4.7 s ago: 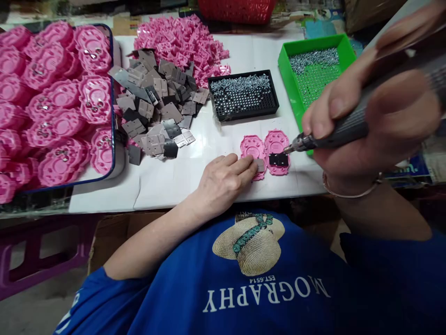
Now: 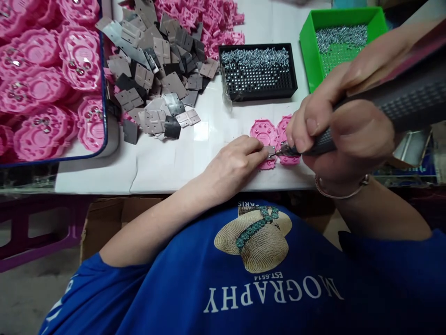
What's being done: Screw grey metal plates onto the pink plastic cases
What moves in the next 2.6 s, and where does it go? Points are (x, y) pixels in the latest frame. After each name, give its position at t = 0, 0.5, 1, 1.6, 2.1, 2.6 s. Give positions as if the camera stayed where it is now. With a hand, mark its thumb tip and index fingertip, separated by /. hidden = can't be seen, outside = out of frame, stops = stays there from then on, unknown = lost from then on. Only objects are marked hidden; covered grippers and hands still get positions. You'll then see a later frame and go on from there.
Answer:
left hand: (266, 162)/(268, 157) (262, 161)/(268, 154) (254, 173)/(270, 164) (254, 173)/(274, 163) (260, 176)/(273, 165) (260, 182)/(272, 170)

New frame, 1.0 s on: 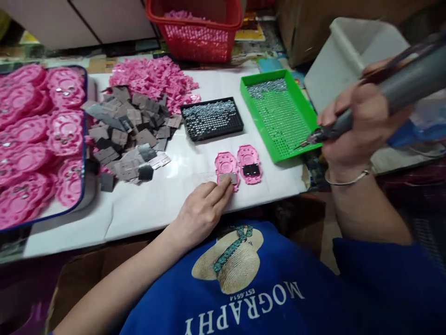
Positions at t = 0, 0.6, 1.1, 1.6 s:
grey electric screwdriver: (387, 96) (404, 74) (339, 109) (247, 157)
left hand: (223, 197)/(235, 186) (222, 196)/(237, 185) (226, 198)/(236, 187) (228, 204)/(237, 191)
right hand: (362, 87)/(382, 61) (340, 97)/(345, 88) unknown

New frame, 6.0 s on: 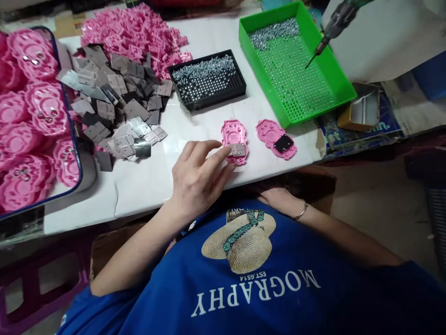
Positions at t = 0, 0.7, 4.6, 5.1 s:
left hand: (231, 164)/(233, 150) (270, 152)/(275, 146) unknown
right hand: (258, 195)/(250, 190) (279, 198)/(272, 190) unknown

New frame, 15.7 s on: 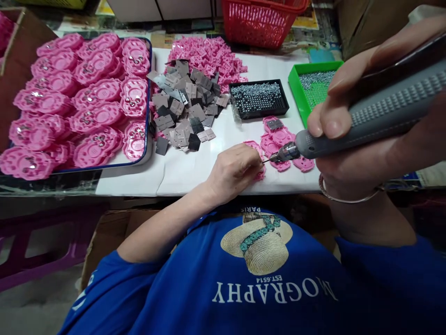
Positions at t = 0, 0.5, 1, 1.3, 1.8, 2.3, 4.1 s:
grey electric screwdriver: hidden (363, 106) (343, 116) (338, 115) (370, 107) (412, 96) (390, 114)
left hand: (258, 163)/(259, 171) (230, 149)/(232, 156) (258, 175)/(257, 185) (256, 175)/(256, 185) (257, 175)/(257, 184) (262, 164)/(259, 175) (262, 198)/(269, 193)

